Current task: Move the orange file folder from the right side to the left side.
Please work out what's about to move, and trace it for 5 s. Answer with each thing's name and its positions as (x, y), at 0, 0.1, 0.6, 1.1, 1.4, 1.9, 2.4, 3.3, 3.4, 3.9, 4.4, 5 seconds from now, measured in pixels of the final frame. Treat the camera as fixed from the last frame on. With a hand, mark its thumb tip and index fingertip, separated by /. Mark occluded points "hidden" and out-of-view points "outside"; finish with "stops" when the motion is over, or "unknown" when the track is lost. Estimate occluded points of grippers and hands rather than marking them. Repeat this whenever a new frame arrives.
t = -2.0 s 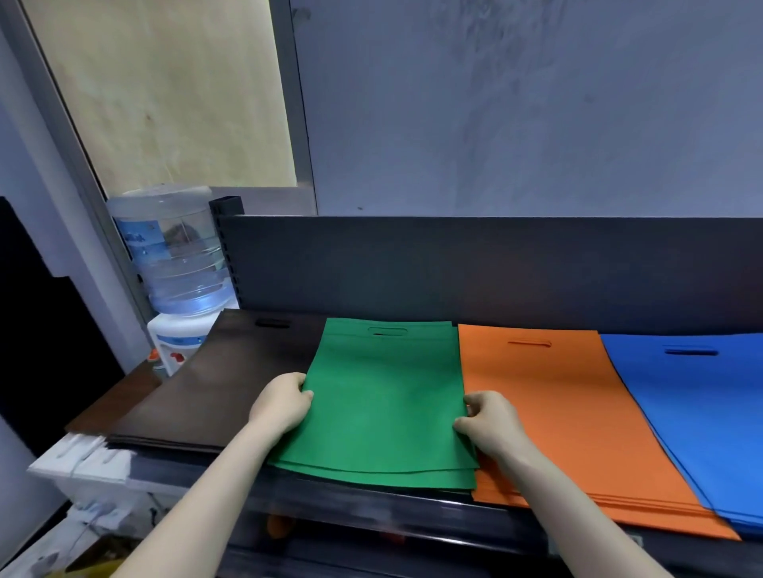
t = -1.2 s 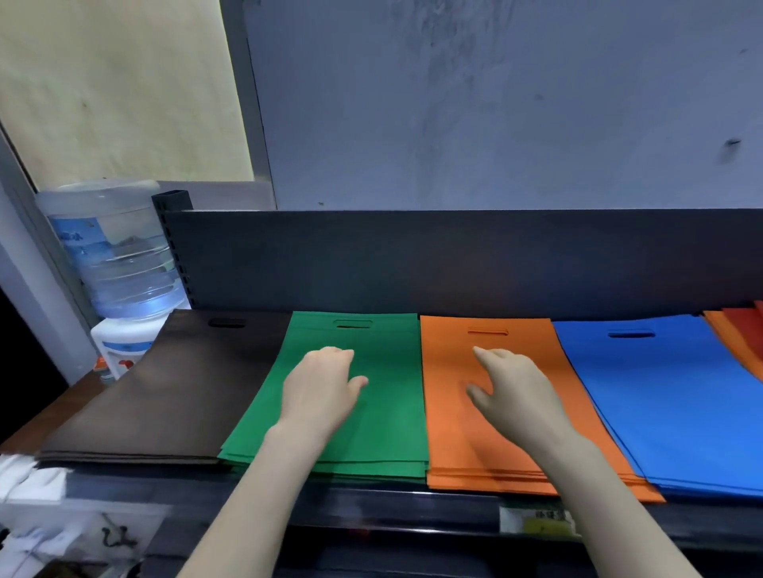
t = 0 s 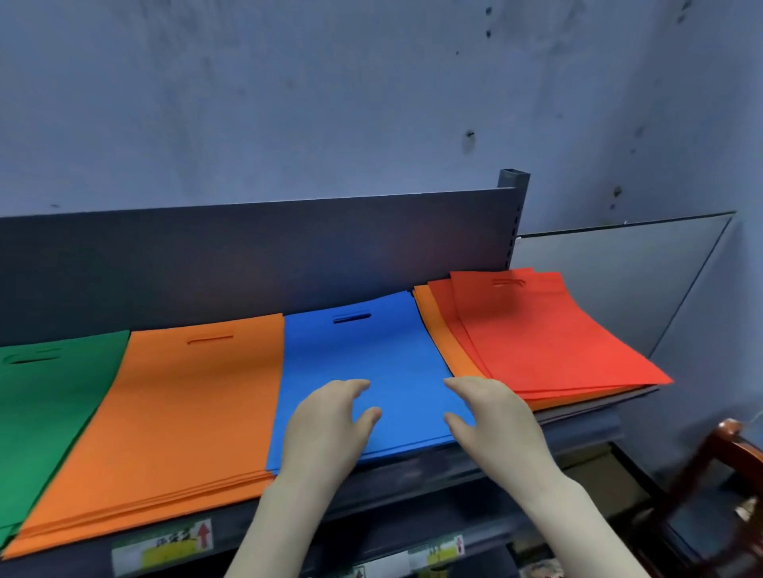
orange non-woven bags: (444, 337) (444, 337) (444, 337) (446, 352) (449, 350) (447, 348) (447, 345) (440, 339) (432, 337) (373, 334) (361, 331) (258, 381)
left hand: (378, 399)/(368, 369) (404, 404)/(393, 372) (472, 396)/(461, 376) (477, 401)/(473, 386) (478, 394)/(478, 378) (462, 390)/(463, 379) (479, 381)/(484, 381) (429, 343)/(437, 319) (415, 340)/(424, 316) (327, 349)/(335, 317) (293, 402)/(291, 393) (112, 460)/(109, 436)
right hand: (448, 409)/(442, 373) (469, 409)/(461, 375) (488, 419)/(486, 403) (502, 376)/(493, 374) (496, 402)/(487, 388) (505, 382)/(495, 382) (489, 369)/(484, 348) (502, 376)/(484, 364) (502, 376)/(486, 367) (481, 345)/(482, 360) (446, 357)/(439, 351) (338, 394)/(331, 375)

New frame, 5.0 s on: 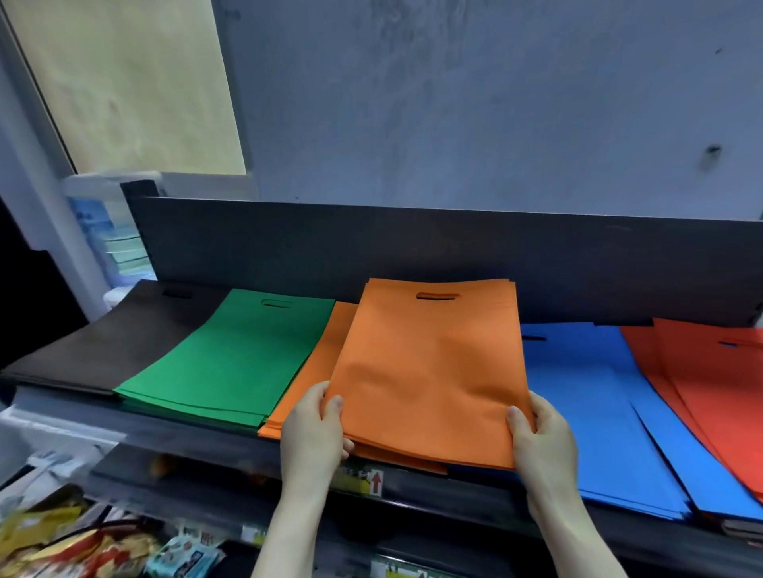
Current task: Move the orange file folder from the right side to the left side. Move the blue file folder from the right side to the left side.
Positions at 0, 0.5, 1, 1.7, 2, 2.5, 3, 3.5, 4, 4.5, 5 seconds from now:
orange non-woven bags: (432, 369) (368, 379) stops
blue non-woven bag: (674, 429) (674, 429) (674, 429) (674, 429) (674, 429) (674, 429) (687, 431) (693, 425) (695, 421) (688, 412) (699, 403)
left hand: (332, 393)/(330, 375) (279, 390)/(281, 381) (281, 389)/(286, 386) (352, 378)/(349, 358) (478, 420)/(480, 394) (650, 463)/(651, 439) (687, 477)/(686, 462) (724, 491)/(715, 467) (700, 454)/(709, 457) (688, 484)/(693, 489) (691, 412)/(693, 433)
right hand: (514, 406)/(507, 386) (429, 405)/(438, 388) (431, 408)/(439, 401) (482, 413)/(486, 390) (573, 453)/(575, 421) (710, 508)/(702, 468) outside/(746, 476) (736, 500)/(723, 473) outside/(759, 488) outside/(762, 484) outside

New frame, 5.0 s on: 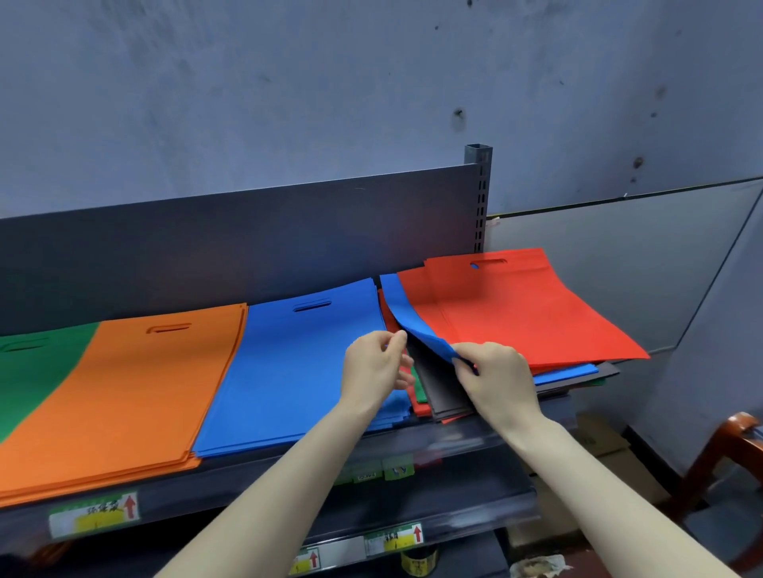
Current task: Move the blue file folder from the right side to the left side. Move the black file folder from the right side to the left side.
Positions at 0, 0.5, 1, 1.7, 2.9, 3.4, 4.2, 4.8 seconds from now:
blue non-woven bag: (415, 324) (418, 354) (398, 344) (316, 331) (287, 371) (294, 369) (251, 375) (251, 375)
black non-woven bags: (439, 381) (439, 381) (439, 381) (439, 381) (439, 381) (439, 381) (439, 381) (413, 336)
left hand: (400, 334)/(407, 350) (405, 362)/(408, 358) (373, 342)/(372, 349) (249, 330)/(264, 317) (218, 392)/(228, 393) (220, 392)/(219, 377) (416, 388)/(427, 382) (396, 359)/(414, 357)
right hand: (460, 359)/(456, 363) (451, 342)/(453, 329) (443, 362)/(438, 354) (430, 337)/(420, 331) (386, 371)/(388, 354) (387, 374)/(391, 363) (435, 433)/(420, 397) (464, 361)/(451, 353)

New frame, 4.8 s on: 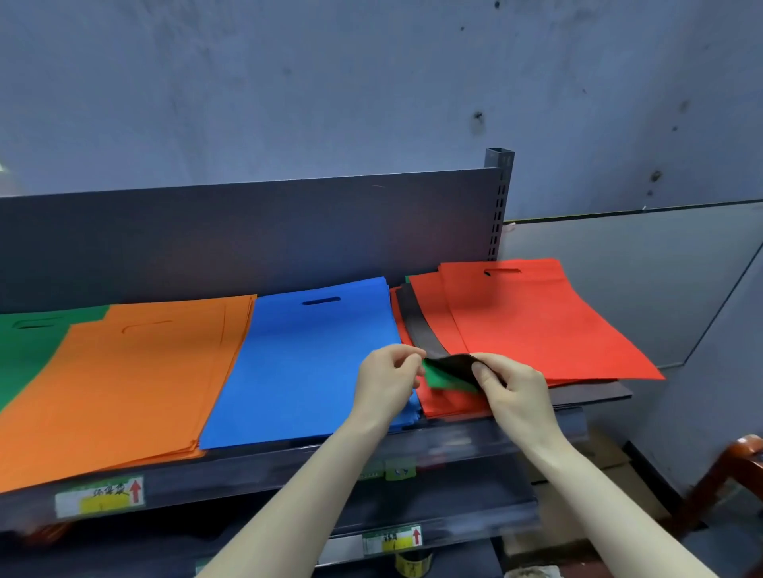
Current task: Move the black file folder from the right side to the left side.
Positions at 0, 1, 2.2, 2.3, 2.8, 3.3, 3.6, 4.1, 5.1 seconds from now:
black non-woven bags: (427, 337) (431, 342) (394, 349) (393, 351) (394, 350) (394, 353) (387, 351) (333, 311) (112, 318)
left hand: (408, 360)/(427, 358) (415, 342)/(431, 342) (335, 330)/(357, 316) (333, 334)/(356, 319) (330, 342)/(351, 328) (333, 344)/(354, 330) (333, 344)/(356, 327) (245, 320)/(264, 293) outside
right hand: (477, 366)/(464, 357) (454, 370)/(460, 357) (471, 366)/(470, 351) (475, 365)/(469, 351) (492, 352)/(477, 353) (480, 352)/(467, 349) (470, 365)/(461, 365) (433, 331)/(425, 340) (186, 344)/(173, 330)

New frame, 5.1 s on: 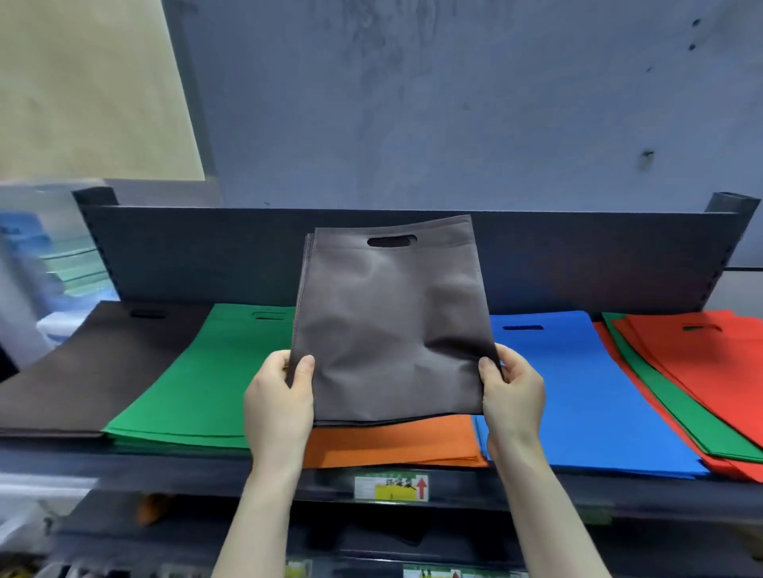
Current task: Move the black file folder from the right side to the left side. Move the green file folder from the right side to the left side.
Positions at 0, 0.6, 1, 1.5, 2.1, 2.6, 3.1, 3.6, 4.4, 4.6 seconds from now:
black non-woven bags: (393, 324) (274, 330) (202, 343) (117, 357) (152, 371) (149, 375) (149, 353) stops
left hand: (304, 354)/(305, 361) (142, 360)/(146, 359) (45, 378)/(51, 372) outside outside/(10, 366) outside/(4, 369) (80, 353)/(98, 330) (226, 379)/(246, 352) (589, 481)/(594, 451) (648, 475)/(647, 445)
right hand: (486, 360)/(476, 345) (339, 350)/(327, 334) (262, 345)/(251, 331) (133, 370)/(130, 355) (135, 380)/(156, 369) (137, 386)/(144, 385) (156, 366)/(178, 342) (273, 395)/(294, 365) (674, 513)/(668, 464) (720, 506)/(710, 463)

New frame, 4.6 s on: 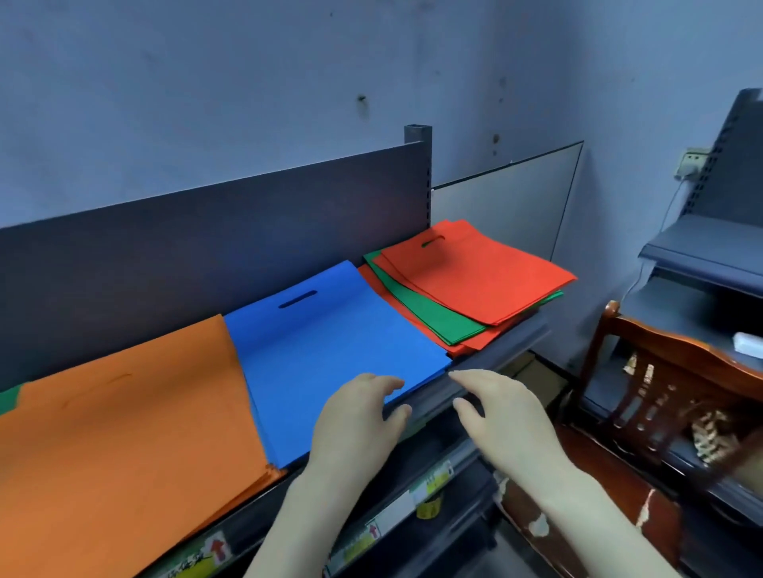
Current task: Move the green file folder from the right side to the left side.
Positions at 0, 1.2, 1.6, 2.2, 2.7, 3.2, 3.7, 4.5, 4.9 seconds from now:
green non-woven bags: (432, 313) (426, 308) (424, 311) (420, 305) (413, 294) (388, 304) (383, 309) (245, 354) (79, 463)
left hand: (408, 397)/(404, 368) (419, 308)/(421, 303) (411, 304)/(399, 297) (422, 307)/(424, 302) (410, 295)/(405, 277) (369, 310)/(361, 286) (338, 317)/(342, 280) (160, 445)/(157, 404) outside
right hand: (456, 391)/(445, 359) (462, 299)/(455, 303) (466, 298)/(452, 298) (455, 288)/(442, 278) (456, 293)/(438, 282) (442, 308)/(429, 306) (437, 308)/(431, 310) (351, 344)/(343, 331) (238, 424)/(228, 405)

